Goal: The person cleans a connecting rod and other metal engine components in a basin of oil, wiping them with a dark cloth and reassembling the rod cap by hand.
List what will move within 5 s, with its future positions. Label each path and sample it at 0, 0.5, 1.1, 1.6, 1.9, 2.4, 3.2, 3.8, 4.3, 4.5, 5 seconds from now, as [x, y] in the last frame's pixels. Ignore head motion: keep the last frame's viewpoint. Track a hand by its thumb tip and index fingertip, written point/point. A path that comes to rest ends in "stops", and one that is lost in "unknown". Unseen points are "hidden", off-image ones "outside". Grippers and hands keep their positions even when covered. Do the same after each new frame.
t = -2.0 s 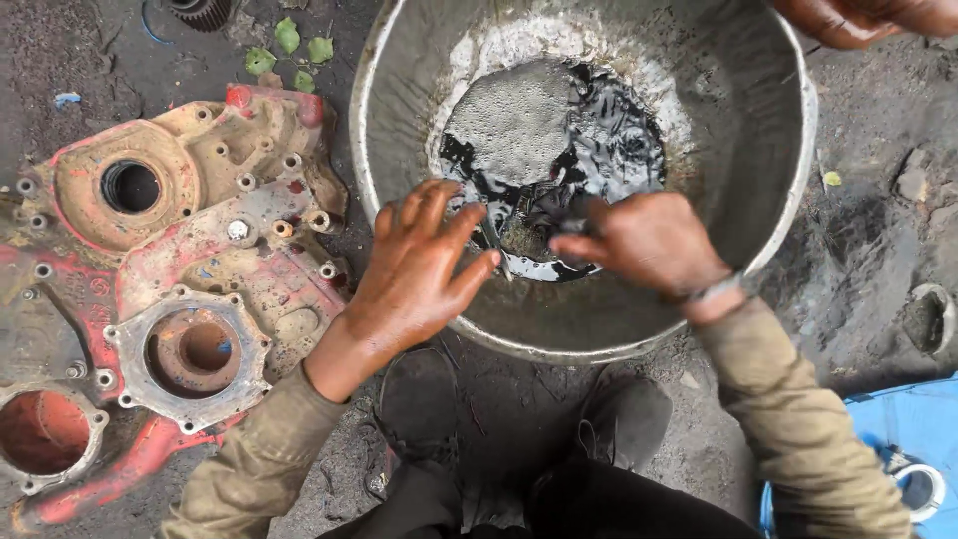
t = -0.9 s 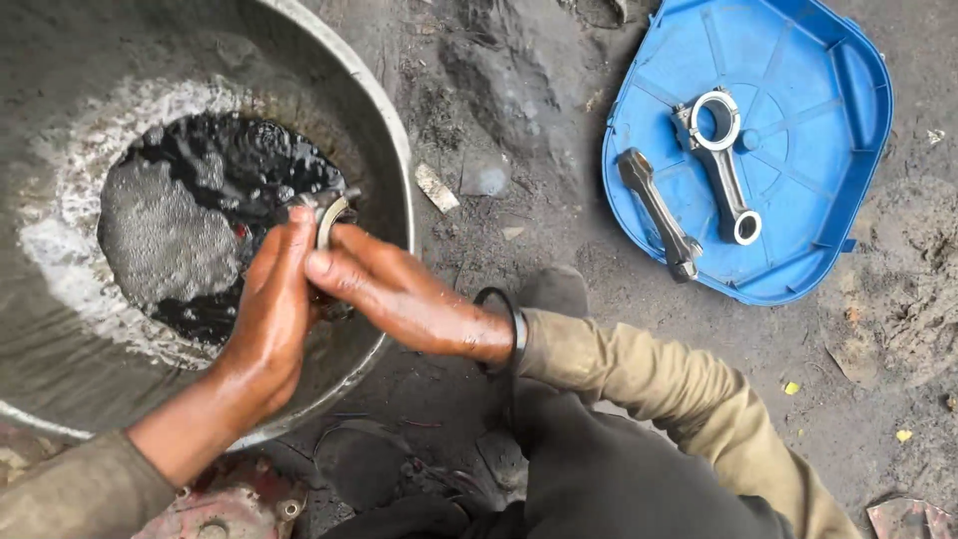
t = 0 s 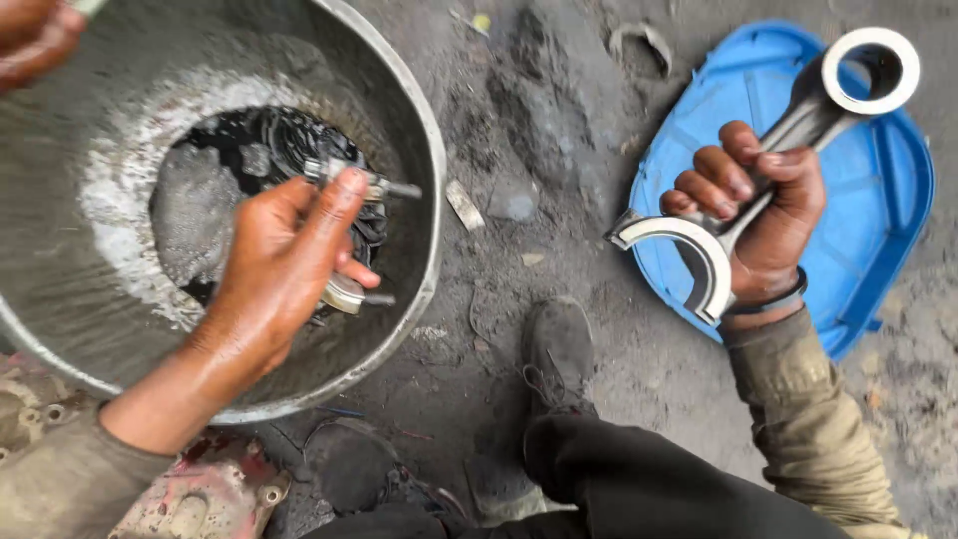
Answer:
steel connecting rod cap with two bolts: [341, 240] [366, 345] [440, 310] [415, 330] [412, 369] [422, 426] [432, 376] [448, 391] [448, 383] [467, 381] [454, 361]
clean steel connecting rod: [771, 172] [528, 227] [536, 232] [512, 262] [513, 270] [513, 272] [502, 271] [502, 274] [490, 274] [487, 280] [490, 292]
left hand: [353, 174]/[364, 223] [318, 261]/[372, 306] [454, 341]/[416, 307] [484, 415]/[461, 376] [446, 439]/[443, 408] [435, 452]/[443, 433] [462, 420]/[469, 393] [445, 417]/[465, 380] [442, 393]/[466, 363] [451, 394]/[462, 335] [416, 350]/[388, 321]
right hand: [770, 162]/[756, 177] [559, 182]/[541, 194] [557, 184]/[552, 209] [514, 216]/[515, 240] [520, 215]/[514, 236] [516, 220]/[511, 240] [506, 223]/[503, 247] [502, 230]/[496, 248] [488, 231]/[484, 251] [484, 234]/[485, 260] [489, 243]/[492, 273]

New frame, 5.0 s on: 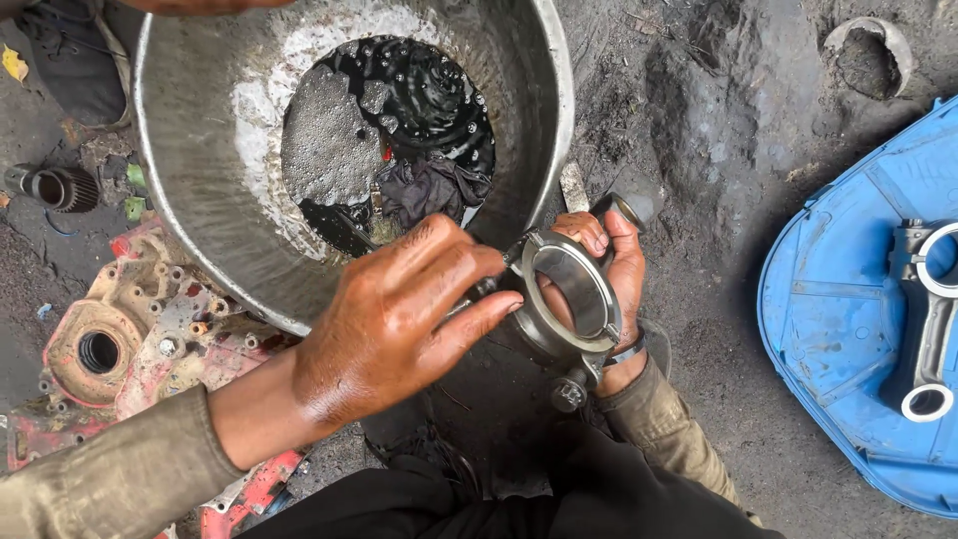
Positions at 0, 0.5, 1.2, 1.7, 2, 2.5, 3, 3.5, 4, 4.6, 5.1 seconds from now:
steel connecting rod cap with two bolts: [539, 329] [551, 322] [546, 322] [542, 319] [535, 321] [539, 324] [540, 322] [537, 323] [526, 321] stops
left hand: [509, 315]/[489, 274] [514, 317]/[487, 255] [484, 292]/[492, 218] [510, 301]/[465, 246] [477, 305]/[478, 264] [477, 301]/[473, 268] [465, 294]/[477, 263] [457, 309]/[475, 273] [467, 307]/[463, 272] [484, 304]/[437, 277] [490, 305]/[444, 292]
right hand: [614, 210]/[605, 244] [617, 222]/[611, 251] [629, 223]/[623, 253] [628, 223]/[621, 252] [625, 223]/[618, 251] stops

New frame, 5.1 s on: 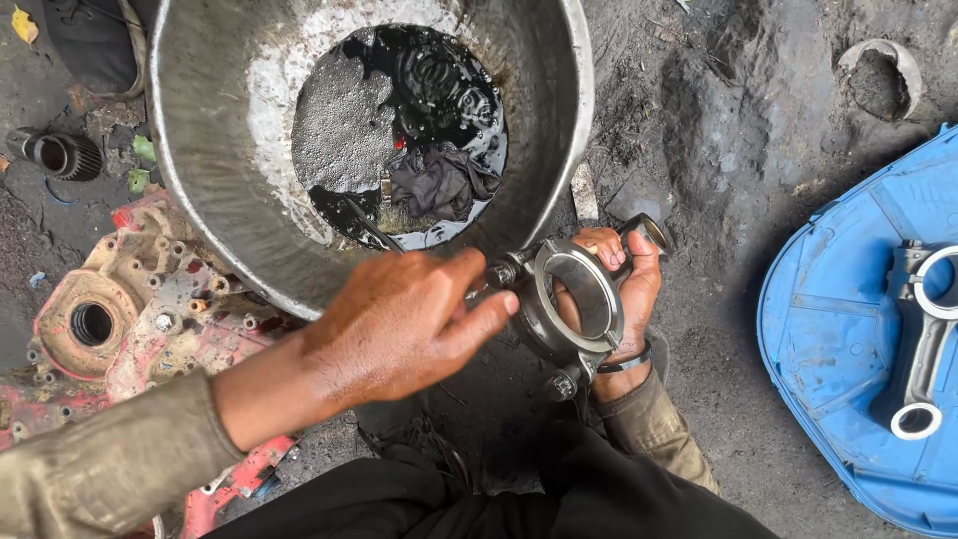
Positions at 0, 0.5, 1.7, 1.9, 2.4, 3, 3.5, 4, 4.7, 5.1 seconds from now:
steel connecting rod cap with two bolts: [537, 320] [533, 327] [545, 325] [580, 296] [620, 189] [549, 393] [297, 156] [125, 360] [116, 132] [21, 97]
clean steel connecting rod: [612, 274] [613, 275] [613, 282] [641, 248] [686, 164] [525, 301] [336, 280] [254, 379] [280, 268] [215, 247]
left hand: [511, 306]/[463, 291] [474, 282]/[478, 249] [487, 302]/[478, 264] [564, 326]/[519, 304] [542, 342]/[482, 213] [533, 365]/[554, 301] [363, 271]/[367, 226] [199, 317]/[230, 266] [184, 192]/[232, 158] [102, 141]/[130, 104]
right hand: [637, 230]/[625, 257] [637, 233]/[625, 258] [636, 242]/[630, 267] [674, 204]/[661, 231] [738, 99]/[723, 135] [486, 262]/[495, 183] [473, 273]/[409, 141] outside [66, 140]/[136, 94] [8, 130]/[54, 57]

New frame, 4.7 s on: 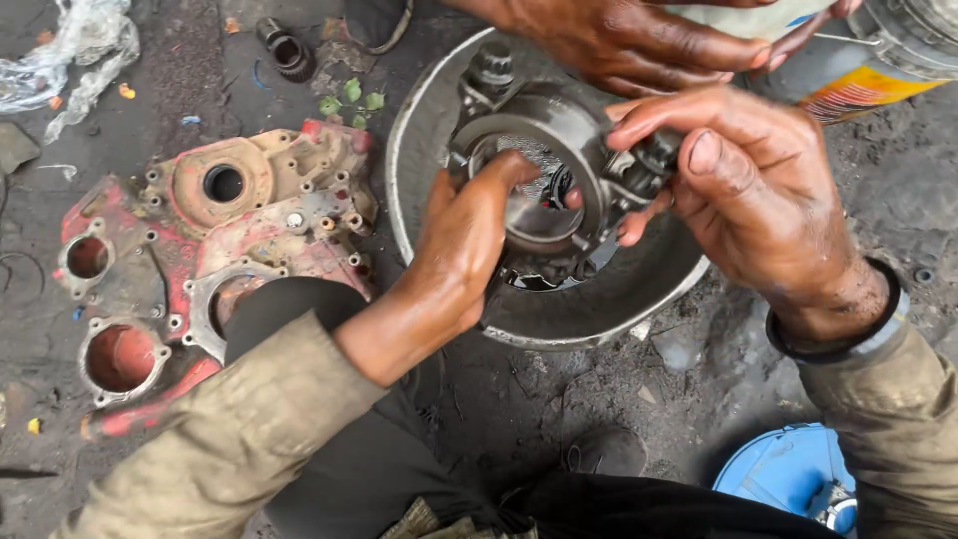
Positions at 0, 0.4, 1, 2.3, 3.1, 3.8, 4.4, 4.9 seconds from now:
steel connecting rod cap with two bolts: [557, 120] [517, 72] [523, 90] [496, 82] [512, 88] [516, 91] [520, 92] [534, 90]
clean steel connecting rod: [509, 240] [475, 201] [483, 215] [468, 209] stops
left hand: [515, 163]/[523, 158] [490, 107]/[500, 95] [504, 118]/[531, 134] [480, 110]/[510, 121] [492, 124]/[518, 134] [489, 123]/[500, 137] [480, 122]/[465, 156] [490, 122]/[495, 144]
right hand: [708, 146]/[638, 124] [607, 108]/[599, 82] [607, 122]/[577, 87] [590, 115]/[556, 93] [592, 176]/[583, 116] [609, 173]/[608, 101] [575, 134]/[573, 108] [598, 139]/[625, 137]

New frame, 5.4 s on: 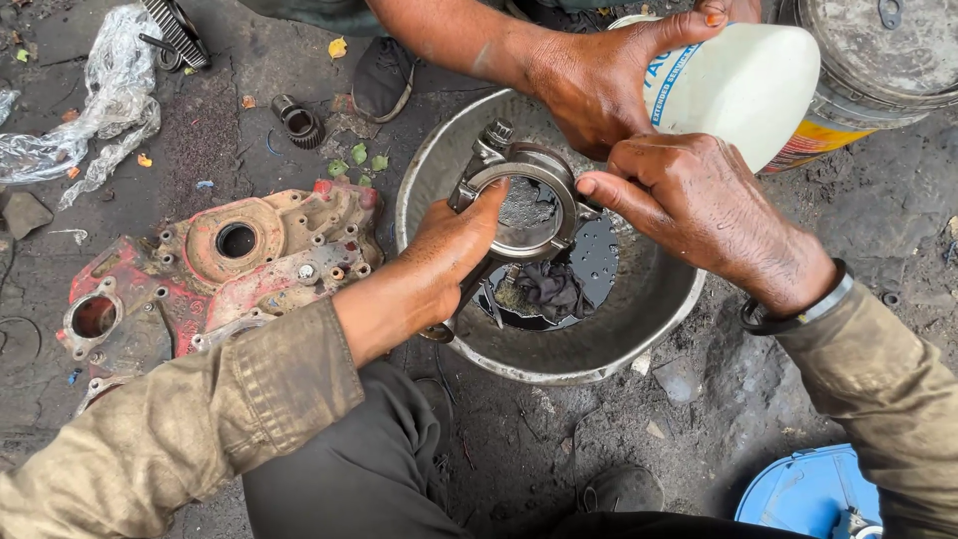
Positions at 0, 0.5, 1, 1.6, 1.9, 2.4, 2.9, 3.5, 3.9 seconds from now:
steel connecting rod cap with two bolts: [539, 159] [549, 160] [549, 157] [558, 162] [561, 158] [548, 116] [592, 116] [549, 124] [528, 142]
clean steel connecting rod: [482, 266] [491, 268] [490, 267] [494, 269] [492, 270] [515, 260] [562, 274] [564, 271] [559, 263]
left hand: [506, 182]/[509, 204] [513, 183]/[524, 207] [514, 182]/[524, 206] [523, 186]/[530, 213] [521, 181]/[527, 213] [514, 155]/[543, 196] [566, 164]/[562, 185] [567, 162]/[556, 193] [558, 158]/[572, 189]
right hand: [598, 192]/[631, 189] [618, 197]/[606, 163] [619, 193]/[614, 176] [604, 159]/[617, 201] [612, 193]/[632, 197] [547, 279]/[548, 252] [557, 321]/[542, 290] [606, 359]/[593, 324] [663, 317]/[721, 321]

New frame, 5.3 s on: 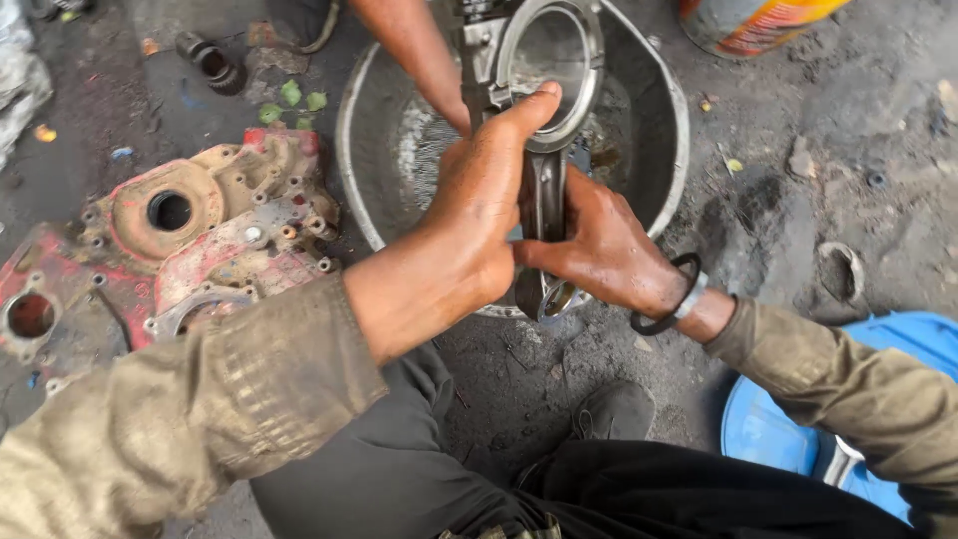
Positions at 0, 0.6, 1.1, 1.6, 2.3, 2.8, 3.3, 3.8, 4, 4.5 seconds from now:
steel connecting rod cap with two bolts: [516, 15] [754, 375] [791, 387] hidden hidden hidden hidden hidden hidden hidden
clean steel connecting rod: [546, 187] [764, 467] [766, 455] hidden hidden hidden hidden hidden hidden hidden
greasy assembled connecting rod: hidden hidden hidden hidden hidden hidden outside outside outside [89, 95]
left hand: [547, 91]/[558, 124] [529, 314]/[549, 285] [514, 214]/[520, 207] [375, 275]/[376, 276] [234, 308]/[242, 305] [102, 186]/[88, 194] [109, 190]/[81, 202] [132, 186]/[98, 191] [139, 179]/[103, 185] [107, 175]/[73, 188]
right hand: [523, 254]/[537, 202] [749, 479]/[760, 471] [749, 460]/[772, 463] [719, 275]/[716, 261] [460, 241]/[466, 237] [176, 160]/[182, 158] [118, 19]/outside outside outside [39, 39]/[75, 46]

